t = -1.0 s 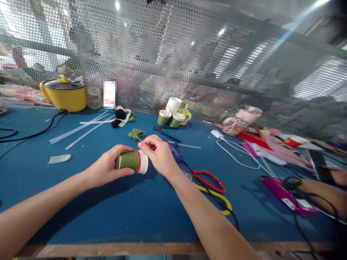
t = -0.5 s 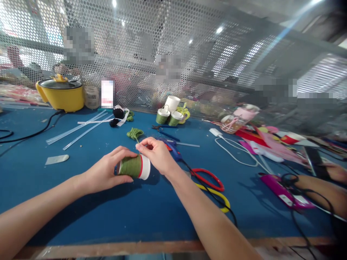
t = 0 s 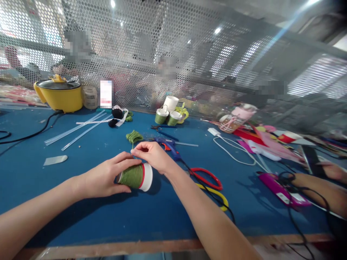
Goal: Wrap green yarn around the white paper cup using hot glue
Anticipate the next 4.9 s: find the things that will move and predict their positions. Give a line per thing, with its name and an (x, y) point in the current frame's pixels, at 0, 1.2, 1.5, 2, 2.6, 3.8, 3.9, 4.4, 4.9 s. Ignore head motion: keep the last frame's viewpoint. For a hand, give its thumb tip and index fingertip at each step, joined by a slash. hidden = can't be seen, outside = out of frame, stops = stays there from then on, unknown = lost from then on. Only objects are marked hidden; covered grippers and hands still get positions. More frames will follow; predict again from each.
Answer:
white paper cup wrapped in green yarn: (136, 176) (131, 164) (131, 162) (130, 163) (130, 162) (128, 161) (128, 161) (131, 167) (132, 168)
blue hot glue gun: (170, 147) (169, 136) (166, 146) (165, 149) (165, 152) stops
left hand: (130, 187)/(142, 163) (127, 171)/(135, 157) (127, 170)/(134, 156) (126, 170)/(133, 155) (127, 169)/(132, 153) (129, 167)/(130, 152) (129, 168)/(131, 153) (126, 174)/(133, 160) (124, 175)/(134, 163)
right hand: (129, 152)/(133, 156) (162, 143)/(164, 141) (160, 155)/(163, 157) (159, 158)/(165, 165) (159, 160)/(165, 166) (160, 163)/(167, 172) stops

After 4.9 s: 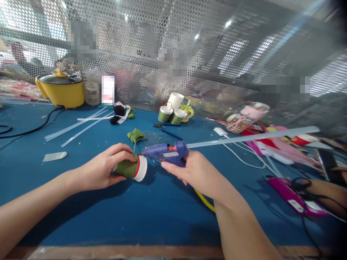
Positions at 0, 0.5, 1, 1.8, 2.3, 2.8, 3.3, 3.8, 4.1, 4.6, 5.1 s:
white paper cup wrapped in green yarn: (132, 168) (132, 167) (131, 165) (129, 159) (134, 167) (133, 168) stops
blue hot glue gun: (169, 154) (171, 154) (172, 150) (174, 144) (177, 148) stops
bundle of green yarn: (136, 136) (136, 136) (136, 136) (136, 136) (135, 137) (134, 142) (134, 143) stops
left hand: (124, 174)/(135, 162) (123, 172)/(134, 163) (124, 171)/(134, 158) (125, 166)/(131, 153) (125, 172)/(137, 164) (130, 176)/(134, 157) (130, 180)/(135, 162) (128, 176)/(138, 163) (128, 175)/(139, 164) (133, 169)/(133, 157) (131, 180)/(138, 160)
right hand: (162, 162)/(170, 171) (163, 163)/(174, 173) (165, 160)/(173, 166) (173, 143)/(175, 148) (128, 146)/(131, 154) (144, 136)/(145, 141) (139, 141)/(141, 145) (136, 147)/(139, 151) (137, 148)/(139, 153) (135, 150)/(137, 154) (137, 149)/(139, 152)

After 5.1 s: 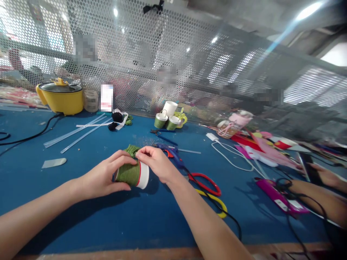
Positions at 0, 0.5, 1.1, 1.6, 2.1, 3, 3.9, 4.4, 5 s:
white paper cup wrapped in green yarn: (133, 174) (134, 180) (136, 183) (136, 183) (134, 182) (130, 170) (130, 168) stops
blue hot glue gun: (172, 152) (172, 152) (172, 152) (172, 152) (172, 152) (171, 136) (167, 156) (166, 158) (165, 160)
bundle of green yarn: (132, 150) (129, 153) (136, 131) (136, 118) stops
left hand: (130, 184)/(137, 165) (127, 191)/(140, 168) (130, 197)/(140, 171) (130, 198)/(140, 170) (129, 197)/(138, 172) (120, 178)/(134, 162) (125, 175)/(135, 161) (125, 174)/(135, 160) (126, 174)/(133, 158)
right hand: (135, 154)/(137, 157) (130, 155)/(132, 158) (132, 113)/(133, 113) (131, 121)/(132, 119) (149, 127)/(150, 135) (167, 146)/(168, 147) (158, 166)/(165, 172) (158, 168)/(167, 175) (158, 168)/(168, 178)

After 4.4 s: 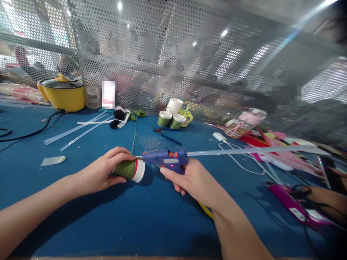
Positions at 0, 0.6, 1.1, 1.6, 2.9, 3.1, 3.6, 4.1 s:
left hand: (125, 175)/(136, 160) (126, 175)/(134, 158) (127, 173)/(131, 156) (124, 176)/(133, 162) (125, 176)/(132, 160) (127, 175)/(130, 158) (127, 175)/(129, 157) (126, 178)/(132, 162)
right hand: (161, 169)/(169, 178) (160, 170)/(171, 181) (159, 173)/(171, 185) (160, 169)/(170, 179) (159, 170)/(170, 182) (160, 171)/(172, 184) (160, 173)/(167, 182) (159, 168)/(170, 180)

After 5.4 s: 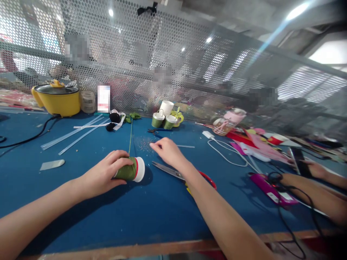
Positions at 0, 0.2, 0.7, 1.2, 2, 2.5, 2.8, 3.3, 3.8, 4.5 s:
white paper cup wrapped in green yarn: (131, 169) (131, 170) (132, 173) (134, 177) (135, 171) (132, 171) stops
blue hot glue gun: (168, 149) (170, 148) (170, 148) (170, 148) (170, 148) (170, 148) (170, 148) (170, 148) (170, 148) (168, 142)
left hand: (122, 176)/(132, 165) (122, 178)/(133, 166) (130, 183)/(133, 160) (130, 189)/(136, 165) (126, 180)/(138, 166) (130, 180)/(134, 158) (128, 177)/(132, 159) (126, 178)/(133, 162) (122, 178)/(133, 165) (123, 179)/(136, 161)
right hand: (150, 144)/(152, 151) (124, 147)/(125, 163) (139, 136)/(139, 142) (135, 140)/(136, 147) (131, 150)/(135, 158) (132, 150)/(136, 157) (130, 149)/(133, 156) (130, 148)/(133, 155) (129, 150)/(132, 156) (143, 134)/(143, 142)

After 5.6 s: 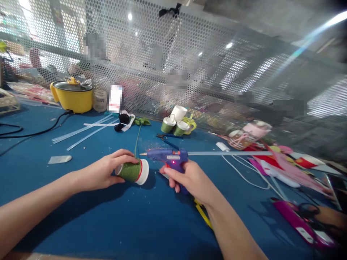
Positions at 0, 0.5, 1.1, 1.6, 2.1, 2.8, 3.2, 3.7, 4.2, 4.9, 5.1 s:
blue hot glue gun: (170, 158) (171, 163) (172, 166) (172, 169) (170, 172) (171, 174) (171, 172) (171, 168) (170, 167) (172, 169) (172, 170)
left hand: (123, 175)/(139, 163) (127, 176)/(138, 165) (129, 175)/(137, 161) (129, 174)/(136, 159) (130, 172)/(135, 158) (130, 173)/(135, 158) (129, 174)/(136, 160) stops
right hand: (164, 167)/(163, 172) (163, 171)/(166, 178) (164, 174)/(167, 180) (164, 177)/(168, 185) (164, 179)/(168, 189) (164, 181)/(165, 187) (164, 179)/(165, 186) (164, 175)/(168, 186) (163, 174)/(172, 187) (165, 176)/(175, 190) (164, 177)/(174, 190)

